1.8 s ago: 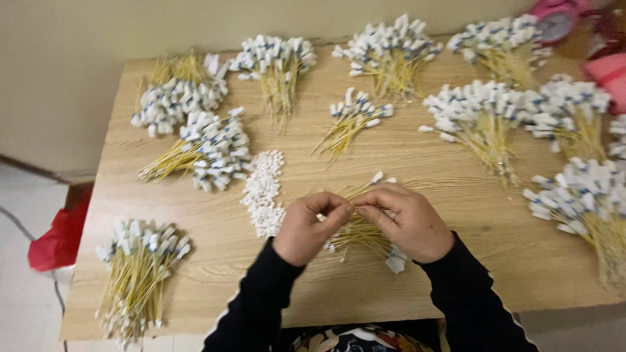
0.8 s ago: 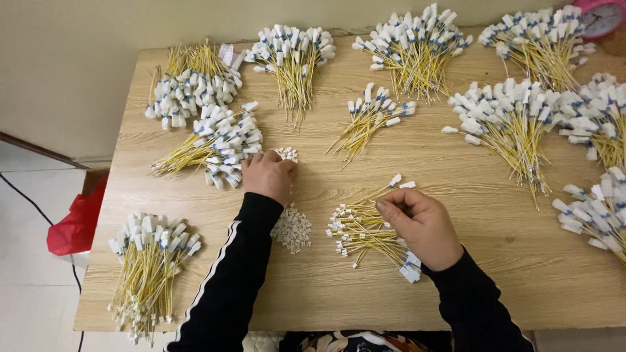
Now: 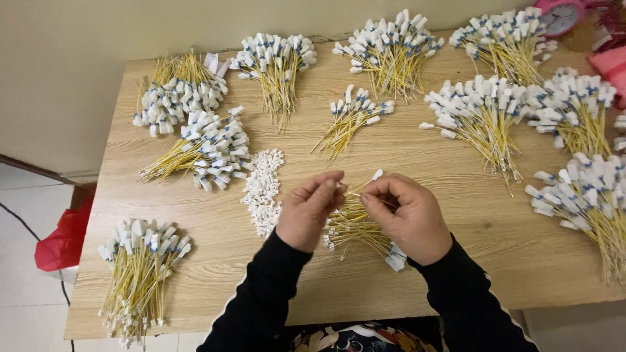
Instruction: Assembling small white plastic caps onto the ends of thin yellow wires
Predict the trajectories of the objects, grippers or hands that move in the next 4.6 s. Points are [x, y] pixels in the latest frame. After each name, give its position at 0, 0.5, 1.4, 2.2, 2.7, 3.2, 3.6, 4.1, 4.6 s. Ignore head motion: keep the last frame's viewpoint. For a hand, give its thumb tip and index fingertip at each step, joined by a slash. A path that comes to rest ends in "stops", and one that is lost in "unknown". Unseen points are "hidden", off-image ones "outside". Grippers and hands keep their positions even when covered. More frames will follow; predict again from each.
small bundle of yellow wires with white connectors: [350, 118] [350, 118] [350, 118] [350, 118] [350, 118] [353, 113] [353, 129] [350, 134] [345, 139]
yellow wire with white connector: hidden hidden hidden hidden hidden hidden [382, 123] [378, 132] [389, 167]
small white plastic cap: [339, 185] [349, 192] [346, 193] [348, 196] [347, 191] hidden hidden hidden hidden
left hand: [334, 181]/[340, 174] [340, 188]/[348, 183] [335, 189]/[343, 187] [341, 191]/[348, 189] [344, 188]/[347, 186] [357, 130]/[349, 124] [345, 144]/[344, 141] [338, 151]/[337, 145] [380, 172]/[379, 166]
right hand: [362, 198]/[362, 195] [366, 197]/[368, 196] [358, 204]/[352, 201] [361, 194]/[364, 202] [354, 195]/[356, 195] [370, 190]/[368, 185] [398, 131]/[395, 123] [395, 134]/[397, 132] [409, 167]/[404, 162]

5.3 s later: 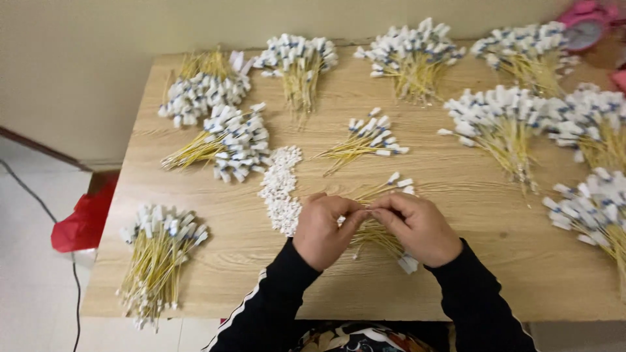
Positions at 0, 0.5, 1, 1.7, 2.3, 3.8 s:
yellow wire with white connector: [370, 209] [375, 194] [378, 193] [373, 196] [378, 196] [384, 203]
small white plastic cap: hidden hidden hidden hidden [357, 191] [365, 202]
left hand: [369, 213]/[367, 213] [300, 161]/[299, 148] [301, 182]/[304, 167] [309, 190]/[306, 184] [353, 192]/[356, 184] [361, 201]/[365, 193]
right hand: [375, 210]/[368, 208] [378, 198]/[374, 196] [381, 195]/[377, 194] [375, 200]/[371, 199] [378, 196]/[375, 197] [374, 201]/[375, 207]

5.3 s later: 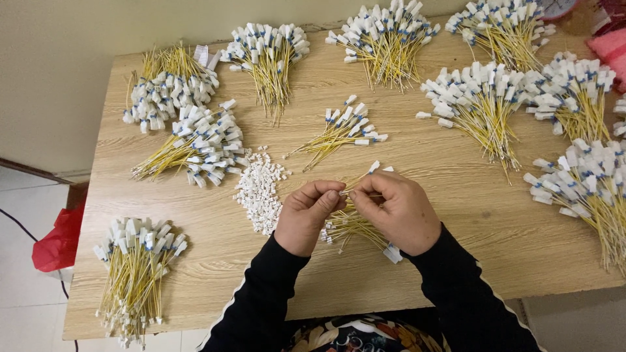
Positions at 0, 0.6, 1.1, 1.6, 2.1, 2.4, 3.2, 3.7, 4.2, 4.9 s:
yellow wire with white connector: hidden [359, 138] [367, 135] [380, 178] [358, 192] [350, 208] [350, 189] [357, 193] [362, 187] [364, 200]
left hand: [334, 193]/[339, 186] [326, 198]/[328, 191] [330, 188]/[330, 172] [368, 180]/[371, 182] [357, 198]/[358, 203] [341, 211]/[339, 215] [292, 155]/[291, 154] [346, 198]/[347, 189] [336, 191]/[341, 183] [331, 189]/[342, 186]
right hand: [354, 194]/[357, 197] [385, 145]/[385, 134] [393, 137]/[394, 131] [413, 176]/[405, 167] [361, 191]/[357, 193] [352, 207]/[347, 213] [351, 192]/[349, 192] [355, 197]/[356, 193] [358, 192]/[358, 193] [353, 199]/[356, 201]

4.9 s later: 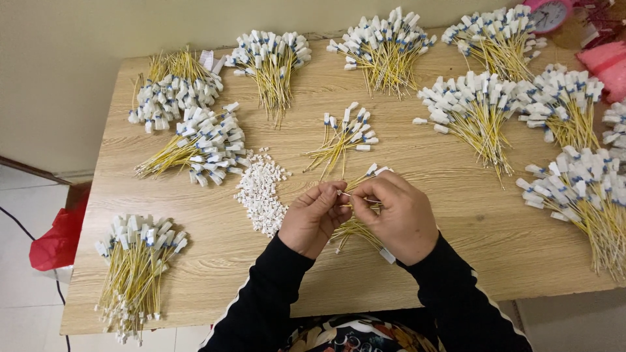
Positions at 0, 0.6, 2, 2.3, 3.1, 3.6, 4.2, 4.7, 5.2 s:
left hand: [332, 188]/[343, 185] [339, 189]/[347, 190] [333, 189]/[340, 187] [335, 190]/[343, 189] [331, 189]/[339, 187] [334, 191]/[341, 187] [334, 192]/[342, 189] [344, 198]/[346, 194] [354, 157]/[351, 149]
right hand: [354, 196]/[357, 198] [350, 196]/[353, 201] [358, 194]/[360, 200] [359, 195]/[362, 200] [354, 195]/[357, 196] [358, 192]/[359, 199] [357, 192]/[359, 200] [354, 198]/[357, 201] [370, 192]/[368, 188]

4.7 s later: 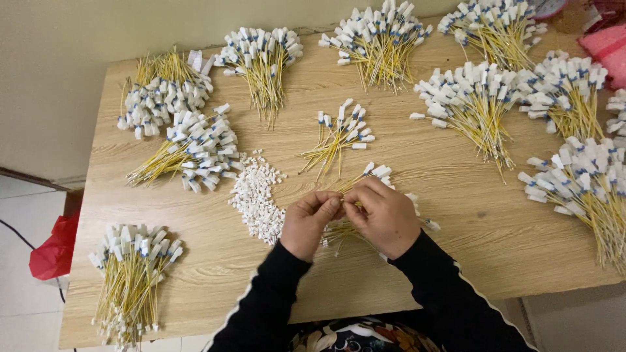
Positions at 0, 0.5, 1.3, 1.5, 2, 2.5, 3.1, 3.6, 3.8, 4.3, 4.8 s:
small bundle of yellow wires with white connectors: [337, 136] [342, 129] [340, 125] [278, 150] hidden hidden [323, 151] stops
yellow wire with white connector: hidden hidden [349, 148] [294, 167] [226, 222] [135, 296] [355, 197] [336, 210] [341, 206] [349, 196] [350, 207]
left hand: [339, 200]/[341, 195] [349, 155]/[345, 147] [350, 156]/[345, 148] [277, 185]/[270, 191] unknown
right hand: [349, 201]/[352, 204] [365, 193]/[363, 189] [353, 157]/[350, 146] [289, 178]/[284, 165] unknown

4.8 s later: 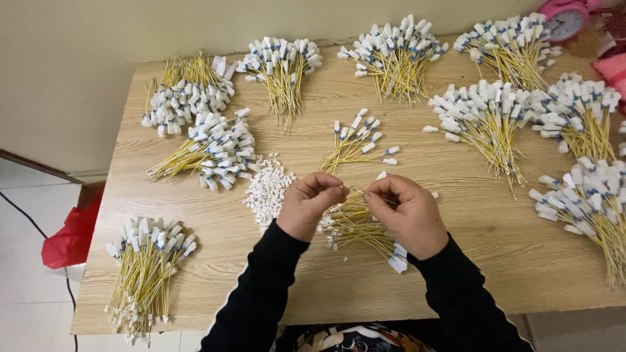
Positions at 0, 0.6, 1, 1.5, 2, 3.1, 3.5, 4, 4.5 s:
small white plastic cap: [344, 189] [351, 187] [351, 189] [354, 195] [356, 200] [351, 195] [354, 197] [350, 203] hidden
left hand: [343, 191]/[341, 183] [347, 188]/[350, 178] [347, 193]/[349, 183] [348, 197]/[351, 188] [352, 201]/[354, 192] [345, 197]/[350, 188] [348, 199]/[351, 190] [350, 206]/[351, 197] [333, 209]/[339, 200]
right hand: [365, 196]/[366, 194] [369, 199]/[369, 195] [368, 198]/[368, 195] [367, 197]/[368, 195] [364, 200]/[367, 201] [362, 199]/[363, 201] [365, 198]/[367, 202] [358, 203]/[360, 200] [387, 168]/[391, 157]

